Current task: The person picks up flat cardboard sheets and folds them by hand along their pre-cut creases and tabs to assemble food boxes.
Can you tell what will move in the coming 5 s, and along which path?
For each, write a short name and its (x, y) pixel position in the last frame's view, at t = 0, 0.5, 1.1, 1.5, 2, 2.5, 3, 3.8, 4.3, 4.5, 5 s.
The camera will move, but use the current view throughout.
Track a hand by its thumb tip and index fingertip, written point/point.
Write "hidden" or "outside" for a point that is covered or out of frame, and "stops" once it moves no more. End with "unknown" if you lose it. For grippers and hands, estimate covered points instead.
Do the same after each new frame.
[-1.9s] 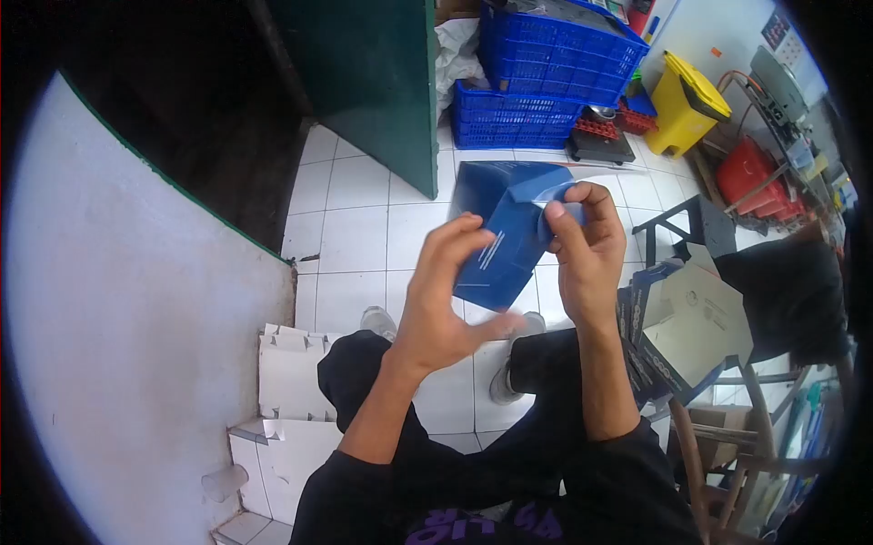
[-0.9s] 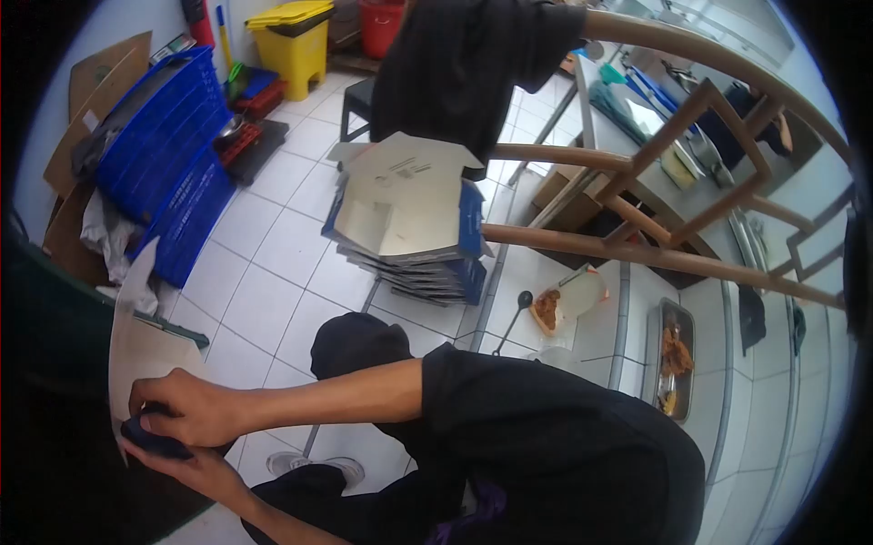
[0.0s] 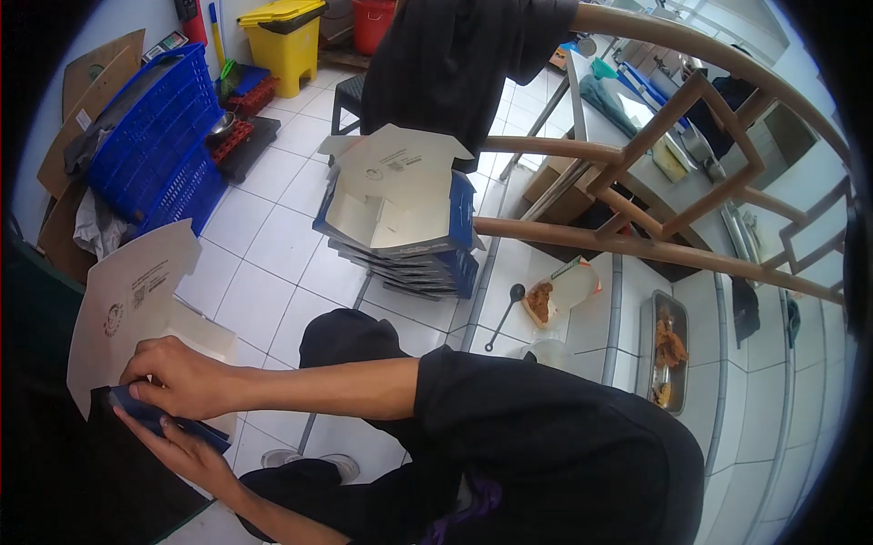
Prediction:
blue and white cardboard food box: (158, 332) (155, 333) (159, 341) (162, 337) (170, 353) (151, 350) (131, 374) (124, 379) (125, 372) stops
left hand: (157, 420)/(122, 404) (162, 421)/(121, 412) (155, 431)/(122, 416) (155, 425)/(119, 406) (150, 433)/(117, 415) (138, 436)/(120, 420) (134, 432)/(131, 439) (158, 416)/(158, 408) (165, 410)/(159, 403) (162, 407)/(157, 400) (144, 411)/(146, 400)
right hand: (142, 393)/(133, 384) (139, 396)/(135, 394) (162, 409)/(150, 387) (164, 402)/(156, 384) (177, 426)/(154, 394) (151, 432)/(151, 427) (139, 313)/(135, 297) (140, 296)/(142, 290) (141, 284)/(141, 281) (146, 276)/(145, 272) (149, 270)/(142, 263)

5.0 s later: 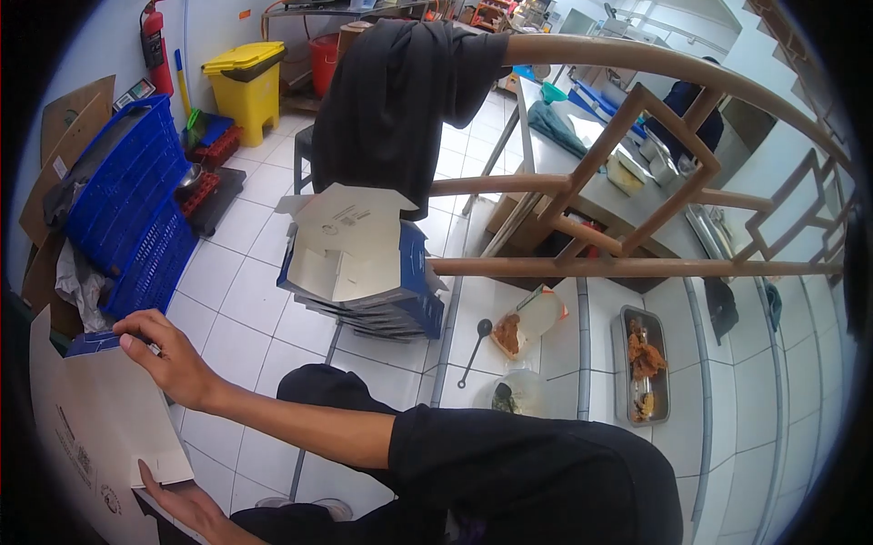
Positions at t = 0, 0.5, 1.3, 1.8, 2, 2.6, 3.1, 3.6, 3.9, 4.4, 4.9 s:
blue and white cardboard food box: (112, 424) (143, 417) (150, 439) (143, 455) (144, 455) (133, 440) hidden hidden hidden hidden hidden
left hand: (137, 464)/(138, 454) (139, 457)/(123, 468) (142, 477)/(129, 473) (144, 498)/(135, 514) (145, 497)/(133, 512) (148, 508)/(123, 506) unknown
right hand: (128, 340)/(122, 331) (132, 359)/(131, 318) (155, 376)/(138, 347) (145, 394)/(130, 364) (144, 392)/(129, 364) (147, 381)/(157, 378) (126, 485)/(109, 463) (186, 543)/(164, 536) (179, 530)/(159, 522) (178, 526)/(158, 515) (181, 533)/(159, 523)

